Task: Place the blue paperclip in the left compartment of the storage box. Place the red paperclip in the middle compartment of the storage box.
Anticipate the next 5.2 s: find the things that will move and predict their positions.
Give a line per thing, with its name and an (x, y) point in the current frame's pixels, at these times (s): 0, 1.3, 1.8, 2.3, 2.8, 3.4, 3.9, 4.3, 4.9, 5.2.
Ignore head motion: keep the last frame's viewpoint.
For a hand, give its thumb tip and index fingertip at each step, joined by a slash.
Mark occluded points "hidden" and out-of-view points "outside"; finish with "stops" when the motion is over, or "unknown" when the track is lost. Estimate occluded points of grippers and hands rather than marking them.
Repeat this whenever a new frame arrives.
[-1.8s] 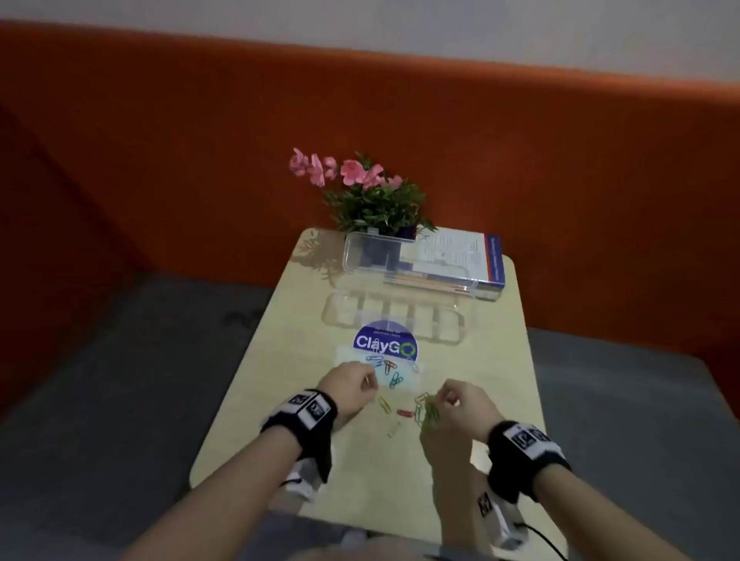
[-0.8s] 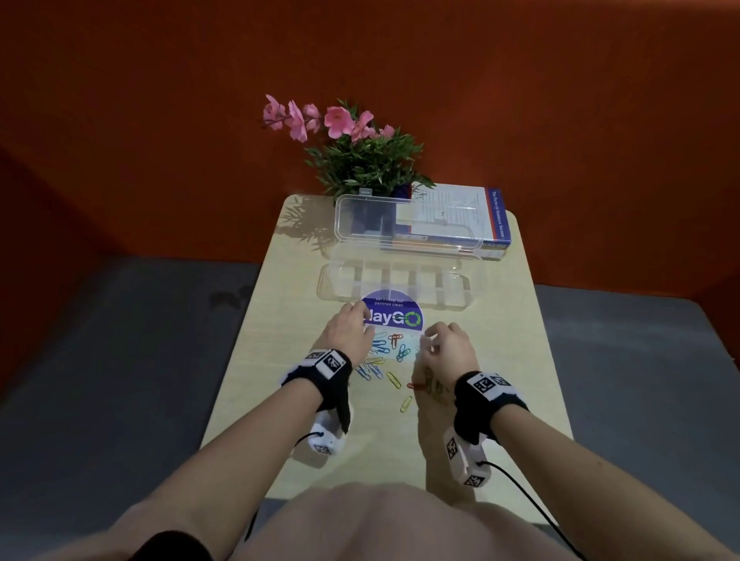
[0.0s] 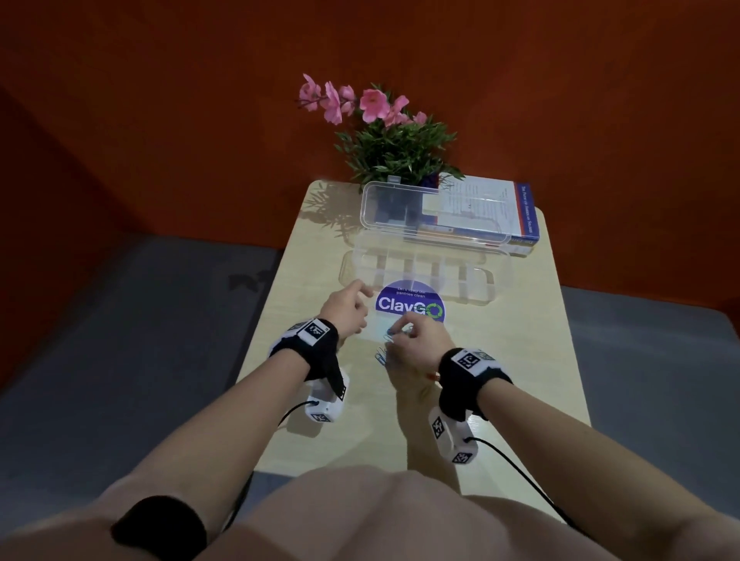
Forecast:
bunch of white paperclips: hidden hidden hidden (452, 352) (448, 326) (404, 292) (370, 265) stops
bunch of blue paperclips: (415, 341) (415, 341) (415, 341) (415, 341) (415, 341) (415, 341) (415, 341) (427, 341) (444, 341) (440, 331)
left hand: (361, 307)/(371, 301) (374, 322)/(368, 334) (379, 298)/(384, 313) (367, 263)/(372, 267) (375, 229)/(380, 244) (341, 302)/(350, 307) (414, 337)/(412, 321) (405, 331)/(406, 330) (394, 324)/(404, 324) (391, 325)/(399, 325)
right hand: (396, 336)/(393, 335) (395, 347)/(399, 347) (405, 340)/(405, 345) (448, 335)/(443, 334) (449, 300)/(424, 305) (391, 220)/(385, 224) (451, 346)/(451, 345) (424, 342)/(423, 344) (437, 353)/(439, 349) (442, 340)/(436, 334)

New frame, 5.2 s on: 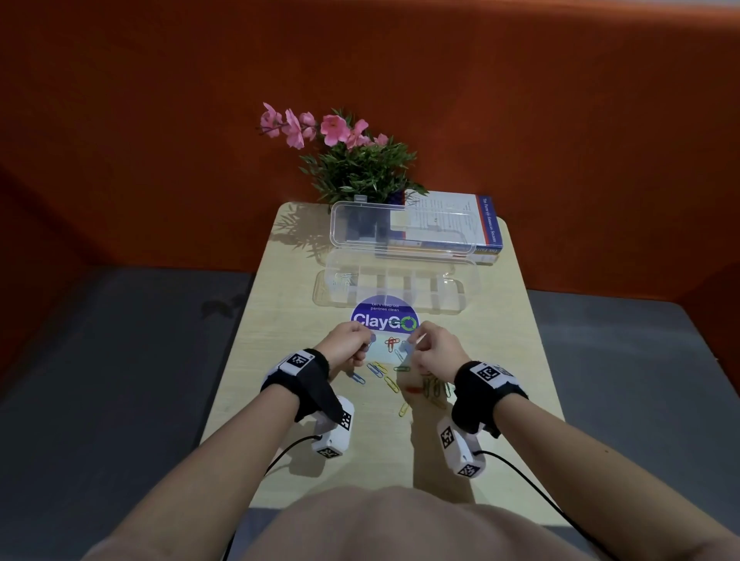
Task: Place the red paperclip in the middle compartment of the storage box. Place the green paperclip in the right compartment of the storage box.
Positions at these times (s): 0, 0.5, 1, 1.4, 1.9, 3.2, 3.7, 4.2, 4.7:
bunch of blue paperclips: (414, 344) hidden hidden hidden (428, 353) (375, 281) stops
bunch of red paperclips: (392, 344) (392, 344) (392, 344) (392, 344) (392, 344) (392, 344) (394, 343) (392, 340) (363, 333)
left hand: (366, 341)/(373, 341) (367, 319)/(369, 338) (361, 382)/(359, 367) (356, 379)/(352, 375) (357, 282)/(362, 290) (375, 345)/(379, 344) (387, 340)/(387, 337) (381, 333)/(391, 332) (369, 331)/(365, 333)
right hand: (416, 353)/(410, 347) (399, 334)/(405, 354) (373, 366)/(370, 361) (376, 370)/(375, 364) (423, 344)/(423, 347) (409, 293)/(397, 292) (429, 376)/(429, 374) (421, 378)/(415, 379) (421, 372)/(421, 375)

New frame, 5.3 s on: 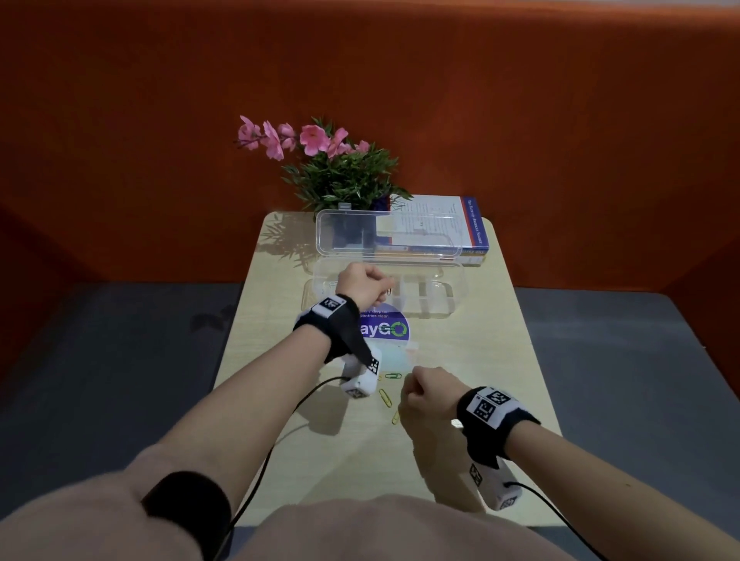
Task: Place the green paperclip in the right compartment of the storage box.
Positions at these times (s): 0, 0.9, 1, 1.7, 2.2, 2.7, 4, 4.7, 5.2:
bunch of green paperclips: (427, 396) (427, 396) (427, 396) (428, 390) (427, 386) (429, 384) (434, 382) hidden hidden
left hand: (394, 282)/(388, 285) (340, 327)/(343, 332) (349, 334)/(351, 337) (381, 335)/(392, 329) (374, 332)/(381, 329) (393, 365)/(402, 364) (387, 365)/(395, 363) stops
right hand: (411, 393)/(406, 396) (402, 267)/(396, 266) (399, 258)/(393, 255) (441, 394)/(429, 388) (435, 391)/(435, 388) (432, 387)/(439, 391) (436, 381)/(434, 372) (422, 377)/(414, 390) (420, 395)/(417, 388)

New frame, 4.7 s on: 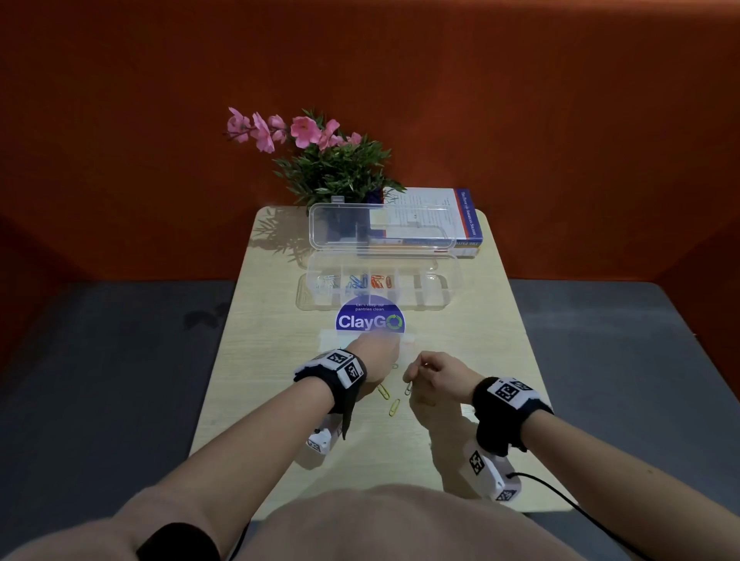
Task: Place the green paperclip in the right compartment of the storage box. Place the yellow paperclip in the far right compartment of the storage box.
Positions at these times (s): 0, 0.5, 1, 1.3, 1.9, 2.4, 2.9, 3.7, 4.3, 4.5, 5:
bunch of green paperclips: hidden hidden hidden hidden (428, 283) (410, 283) stops
left hand: (384, 361)/(394, 357) (381, 360)/(390, 356) (380, 345)/(389, 344) (410, 277)/(411, 271) (381, 286)/(386, 288) (357, 344)/(366, 345) (379, 384)/(387, 365) (377, 364)/(376, 360) (375, 354)/(378, 353) (377, 353)/(381, 350) (378, 352)/(381, 348)
right hand: (419, 369)/(410, 381) (416, 386)/(414, 380) (416, 383)/(418, 380) (432, 368)/(435, 381) (427, 276)/(424, 274) (428, 274)/(415, 263) (420, 377)/(413, 369) (411, 358)/(411, 354) (415, 395)/(419, 380) (403, 366)/(406, 355) (414, 354)/(419, 351)

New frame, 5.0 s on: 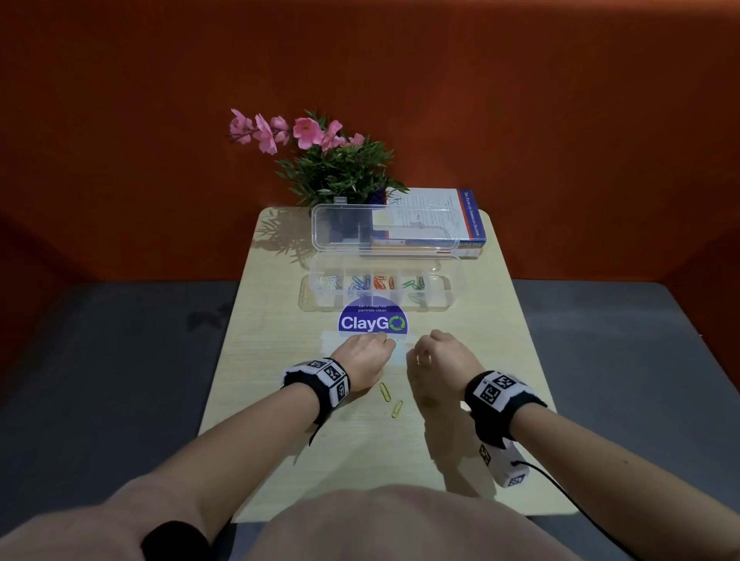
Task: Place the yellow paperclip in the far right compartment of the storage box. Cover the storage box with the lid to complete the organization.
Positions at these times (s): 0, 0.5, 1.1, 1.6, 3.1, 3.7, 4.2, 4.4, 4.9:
bunch of yellow paperclips: (386, 393) (386, 393) (384, 392) (389, 398) (412, 292) (428, 283) (441, 276) stops
left hand: (380, 354)/(383, 349) (377, 349)/(381, 342) (385, 373)/(385, 382) (384, 395)/(386, 390) (413, 277)/(425, 282) (445, 250)/(449, 256) (334, 262)/(346, 263) (315, 251)/(313, 248) (321, 229)/(317, 233)
right hand: (417, 355)/(421, 353) (416, 357)/(423, 363) (422, 399)/(428, 394) (424, 400)/(429, 404) (483, 355)/(483, 352) (485, 312)/(472, 307) (444, 258)/(440, 262) (461, 244)/(451, 244) (474, 217)/(456, 238)

